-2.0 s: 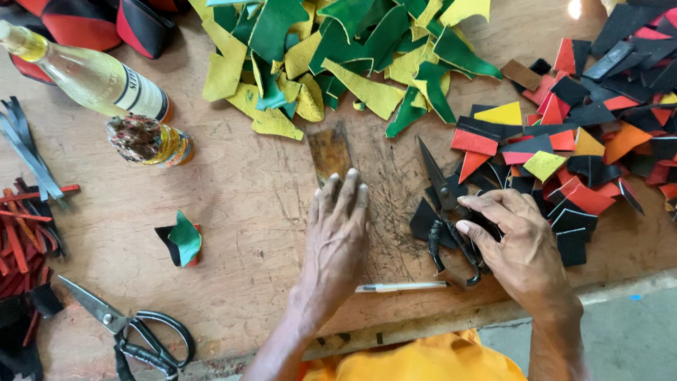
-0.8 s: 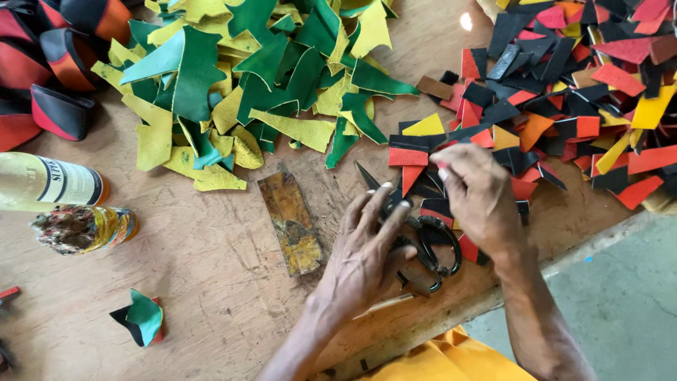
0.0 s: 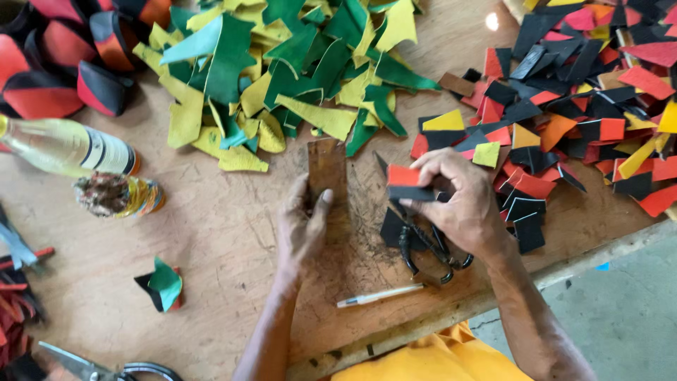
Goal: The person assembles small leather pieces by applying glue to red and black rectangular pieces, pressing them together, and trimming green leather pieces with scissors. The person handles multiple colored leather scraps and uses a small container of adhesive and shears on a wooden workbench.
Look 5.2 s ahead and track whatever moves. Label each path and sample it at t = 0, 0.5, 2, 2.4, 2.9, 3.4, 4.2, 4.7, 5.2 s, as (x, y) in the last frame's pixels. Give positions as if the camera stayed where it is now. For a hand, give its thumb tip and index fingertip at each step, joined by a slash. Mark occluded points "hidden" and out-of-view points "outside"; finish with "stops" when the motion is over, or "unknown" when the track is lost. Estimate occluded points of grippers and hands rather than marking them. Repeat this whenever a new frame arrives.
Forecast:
red and black leather piece: (409, 183) (363, 195) (363, 224) (362, 232) (371, 224) (370, 228) (368, 228) (354, 234) (375, 214)
stained brown rectangular plate: (329, 190) (337, 204) (335, 213) (339, 217) (343, 212) (345, 213) (344, 213) (336, 202) (338, 197)
left hand: (333, 195)/(321, 173) (349, 207)/(348, 191) (342, 216)/(346, 214) (344, 221)/(346, 218) (345, 217)/(352, 213) (348, 220)/(351, 216) (348, 217)/(349, 217) (344, 220)/(337, 221) (365, 204)/(363, 203)
right hand: (409, 202)/(427, 185) (367, 201)/(381, 190) (352, 213)/(354, 209) (346, 217)/(351, 211) (367, 209)/(365, 209) (362, 211)/(367, 212) (360, 212)/(361, 212) (367, 212)/(365, 200) (432, 183)/(430, 170)

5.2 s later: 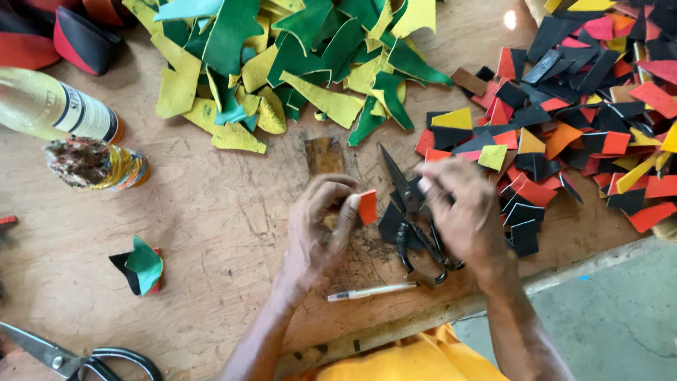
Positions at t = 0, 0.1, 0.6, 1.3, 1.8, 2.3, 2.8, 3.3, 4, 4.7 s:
red and black leather piece: (363, 207) (380, 217) (372, 217) (354, 226) (354, 226) (354, 226) (354, 226) (354, 226) (344, 220) (273, 254)
small glass glue jar: (123, 168) (123, 168) (123, 168) (123, 168) (128, 181) (286, 203) (290, 213) (237, 196) stops
glue-crusted yellow jar lid: (79, 162) (79, 162) (79, 162) (79, 162) (79, 162) (259, 196) (311, 162) (312, 179) (314, 173) (314, 173)
yellow and black leather piece: (451, 126) (451, 126) (424, 166) (403, 178) (381, 190) stops
small black leather rectangle: (419, 188) (418, 173) (415, 101) stops
left hand: (356, 197)/(354, 196) (370, 202)/(370, 197) (356, 202)/(362, 192) (283, 205)/(271, 182) (133, 170)/(18, 174) (292, 216)/(250, 177) (304, 251)/(286, 196) (261, 241)/(186, 222) (330, 224)/(330, 213) (233, 267)/(255, 245)
right hand: (423, 180)/(423, 167) (448, 155)/(442, 126) (436, 154)/(436, 146) (328, 199)/(322, 179) (203, 223)/(185, 205) (197, 187)/(230, 186) (288, 124)/(305, 153) (278, 165)/(294, 157) (344, 229)/(338, 203) (283, 235)/(240, 205)

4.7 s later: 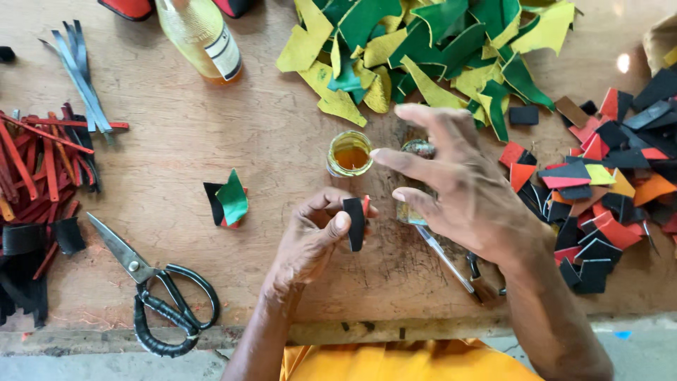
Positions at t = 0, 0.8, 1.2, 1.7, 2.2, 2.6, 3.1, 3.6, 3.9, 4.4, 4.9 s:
red and black leather piece: (358, 221) (352, 219) (345, 210) (350, 209) (356, 212) (352, 206) (342, 211) (319, 222) (323, 215) (336, 221) (338, 219)
left hand: (345, 216)/(358, 205) (352, 235)/(340, 208) (348, 224)/(334, 218) (349, 228)/(344, 221) (354, 230)/(351, 222) (356, 224)/(349, 214) (348, 230)/(308, 202) (299, 228)/(310, 204) (303, 220)/(316, 194) (310, 220)/(335, 197) (313, 218)/(341, 197)
right hand: (400, 199)/(378, 159) (374, 181)/(351, 153) (382, 171)/(389, 140) (384, 252)/(369, 209) (394, 238)/(379, 214) (403, 237)/(381, 225) (387, 212)/(369, 172) (379, 175)/(347, 156) (378, 182)/(366, 165) (380, 203)/(346, 192) (384, 215)/(351, 212)

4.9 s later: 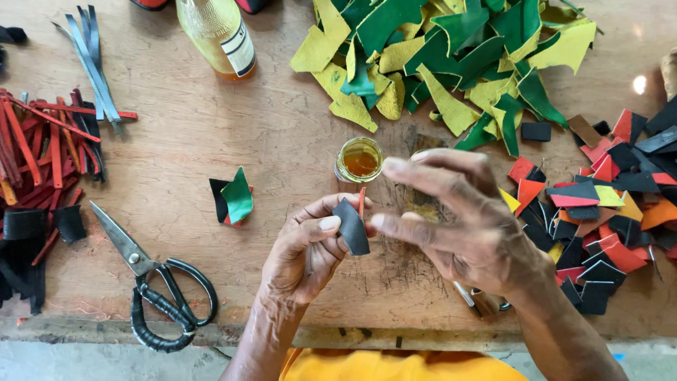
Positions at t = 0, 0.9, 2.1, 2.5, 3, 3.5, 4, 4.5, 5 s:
red and black leather piece: (354, 223) (384, 247) (422, 235) (422, 235) (422, 235) (422, 235) (422, 235) (411, 245) (427, 250)
small glass glue jar: (360, 161) (360, 161) (458, 239) (472, 213) (478, 205) (402, 165) (356, 144) stops
glue-crusted yellow jar lid: (431, 167) (433, 171) (486, 245) (495, 204) (511, 192) (410, 148) (360, 132) stops
clear ballpoint pen: (459, 287) (459, 287) (459, 287) (459, 287) (459, 287) (459, 287) (459, 287) (458, 260) (472, 265)
left hand: (330, 221)/(358, 201) (382, 247)/(376, 226) (441, 270)/(479, 207) (470, 229)/(472, 175) (492, 224)/(488, 166) (419, 178)/(402, 136) (352, 179)/(303, 137) (385, 271)/(375, 217) (391, 269)/(395, 223)
right hand: (403, 223)/(375, 219) (439, 185)/(434, 153) (495, 268)/(497, 225) (504, 222)/(509, 179) (527, 209)/(534, 167) (468, 204)/(498, 161) (438, 267)/(458, 218) (454, 259)/(462, 222) (442, 252)/(457, 216)

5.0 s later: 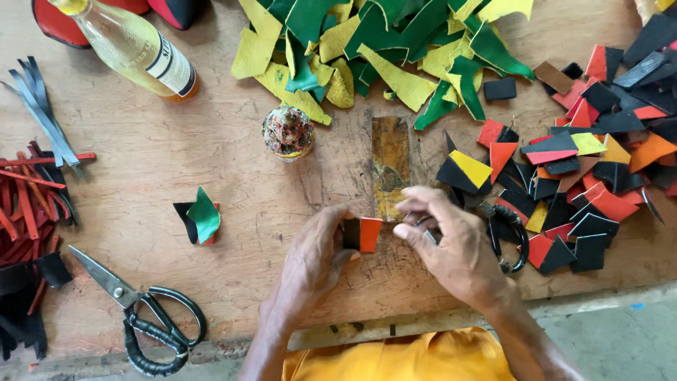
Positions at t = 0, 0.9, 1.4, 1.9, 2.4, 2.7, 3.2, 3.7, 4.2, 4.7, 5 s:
red and black leather piece: (362, 235) (432, 207) (454, 196) (408, 204) (397, 201) (396, 201) (398, 205) (396, 205) (397, 205) (397, 211) (397, 216)
stained brown rectangular plate: (391, 169) (391, 169) (381, 157) (372, 158) stops
clear ballpoint pen: (433, 239) (427, 261) stops
left hand: (354, 255)/(346, 210) (416, 231)/(402, 169) (360, 202)/(366, 167) (394, 194)/(398, 186) (389, 198)/(383, 170) (389, 201)/(373, 161) (397, 203)/(381, 162) (390, 191)/(379, 161) (388, 192)/(376, 160) (390, 195)/(378, 161) (392, 201)/(388, 164)
right hand: (398, 231)/(407, 192) (447, 211)/(461, 183) (469, 198)/(486, 169) (423, 200)/(422, 181) (411, 197)/(412, 177) (410, 196)/(411, 176) (406, 197)/(404, 181) (407, 193)/(405, 180) (408, 192)/(406, 181) (401, 194)/(401, 187) (400, 196)/(400, 189)

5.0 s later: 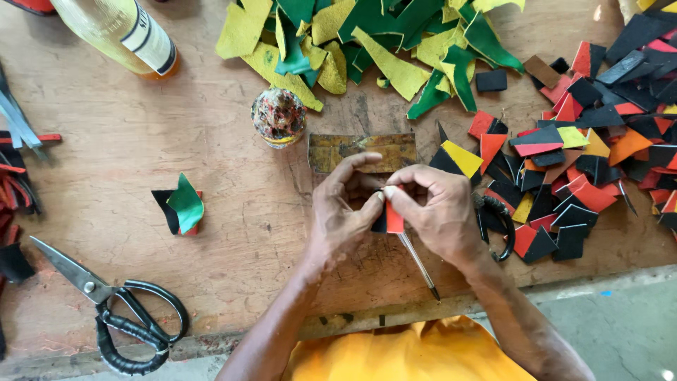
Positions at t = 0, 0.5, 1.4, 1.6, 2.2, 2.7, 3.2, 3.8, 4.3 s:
red and black leather piece: (388, 212) (392, 201) (402, 215) (430, 199) (361, 171) (378, 181) (373, 170) (371, 160) (371, 158)
stained brown rectangular plate: (363, 152) (363, 152) (363, 152) (363, 152) (372, 156) (380, 165) (377, 162) stops
left hand: (382, 196)/(377, 158) (379, 187)/(384, 181) (365, 182)/(371, 178) (350, 183)/(349, 172) (332, 187)/(332, 147) (340, 186)/(338, 143) (340, 182)/(331, 138) (337, 185)/(326, 138) (337, 184)/(320, 130)
right hand: (390, 192)/(390, 184) (401, 185)/(398, 176) (410, 202)/(411, 187) (440, 183)/(438, 172) (390, 176)/(403, 128) (406, 203)/(397, 146) (377, 205)/(382, 143) (373, 192)/(385, 132) (404, 196)/(414, 119)

